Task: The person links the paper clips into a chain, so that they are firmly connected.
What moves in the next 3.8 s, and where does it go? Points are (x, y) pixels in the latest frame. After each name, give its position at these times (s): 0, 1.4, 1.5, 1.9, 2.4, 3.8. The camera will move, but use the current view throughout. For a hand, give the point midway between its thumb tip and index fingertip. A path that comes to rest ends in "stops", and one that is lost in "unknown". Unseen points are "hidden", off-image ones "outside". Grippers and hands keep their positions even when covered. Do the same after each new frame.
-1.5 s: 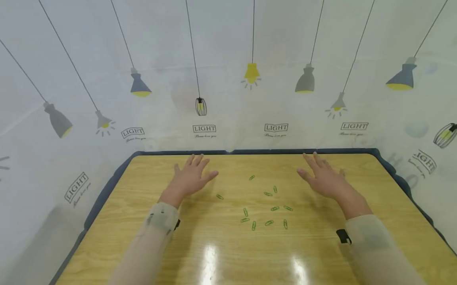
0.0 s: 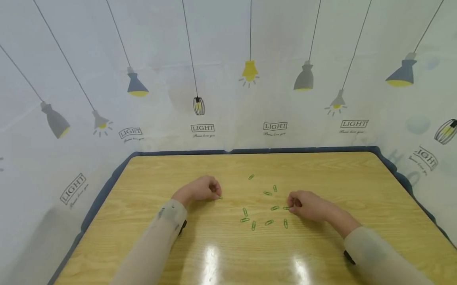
green paper clip: (220, 197) (252, 176) (252, 176) (250, 181) (249, 184) (250, 185)
green paper clip: (287, 208) (262, 177) (260, 176) (255, 182) stops
left hand: (220, 194) (251, 175) (250, 175) (248, 179) stops
right hand: (287, 206) (263, 177) (262, 175) (255, 178) stops

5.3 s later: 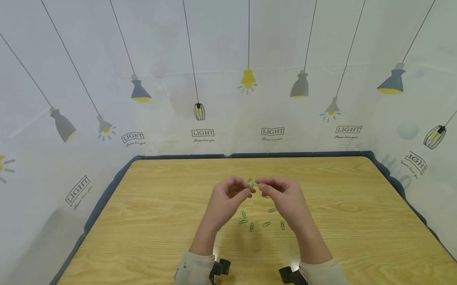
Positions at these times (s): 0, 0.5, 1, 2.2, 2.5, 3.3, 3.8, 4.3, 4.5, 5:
green paper clip: (256, 185) (256, 186) (256, 187) (251, 186) (251, 184) (252, 188) (251, 189) (252, 188) (251, 189) (249, 191)
green paper clip: (282, 226) (282, 226) (282, 226) (282, 226) (280, 227) (261, 181) (253, 187) (255, 184) (254, 185) (250, 185)
right hand: (257, 181) (256, 182) (255, 184) (279, 219) (281, 221) (263, 179) (254, 184) (257, 180) (257, 180) (253, 180)

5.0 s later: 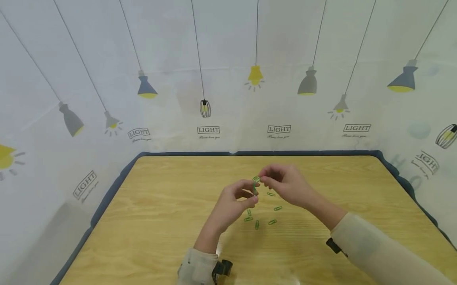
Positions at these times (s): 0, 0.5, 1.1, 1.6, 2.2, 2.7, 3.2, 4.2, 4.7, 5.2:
green paper clip: (278, 208) (278, 208) (278, 208) (278, 208) (276, 210) (277, 212) (278, 181) (255, 184) (257, 185) (260, 185)
left hand: (259, 189) (254, 181) (253, 182) (252, 183) (250, 182) (247, 182) (249, 186) stops
right hand: (259, 178) (258, 178) (271, 184) (274, 202) (275, 205) (277, 206) (277, 180) (257, 181) (258, 182) (263, 182)

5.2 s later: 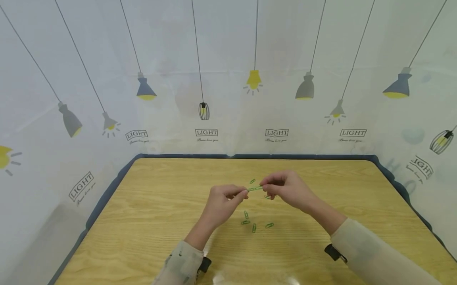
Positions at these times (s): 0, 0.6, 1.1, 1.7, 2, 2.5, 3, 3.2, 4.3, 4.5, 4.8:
right hand: (261, 185) (260, 180) (258, 182) (257, 184) (258, 186) (264, 190) (264, 208) (263, 214) (267, 222) stops

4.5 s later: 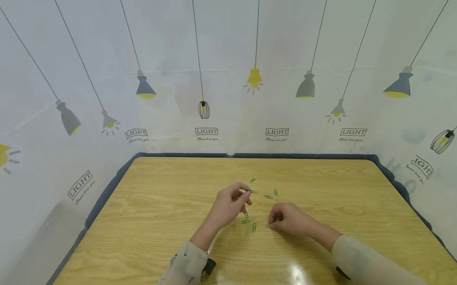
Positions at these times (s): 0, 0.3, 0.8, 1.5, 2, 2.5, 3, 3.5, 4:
green paper clip: (268, 226) (268, 226) (272, 222) (263, 189) (259, 194) stops
right hand: (268, 221) (268, 221) (270, 215) (265, 188) (259, 189) stops

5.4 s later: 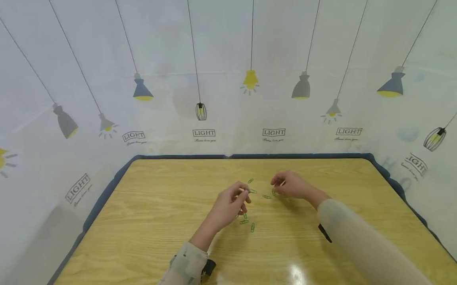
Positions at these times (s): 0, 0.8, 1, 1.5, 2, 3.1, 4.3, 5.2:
green paper clip: (273, 192) (273, 193) (273, 194) (273, 193) (275, 193) (268, 181) (263, 183) (262, 187)
right hand: (271, 185) (271, 189) (271, 188) (271, 189) (273, 187) (269, 181) (263, 178) (263, 183)

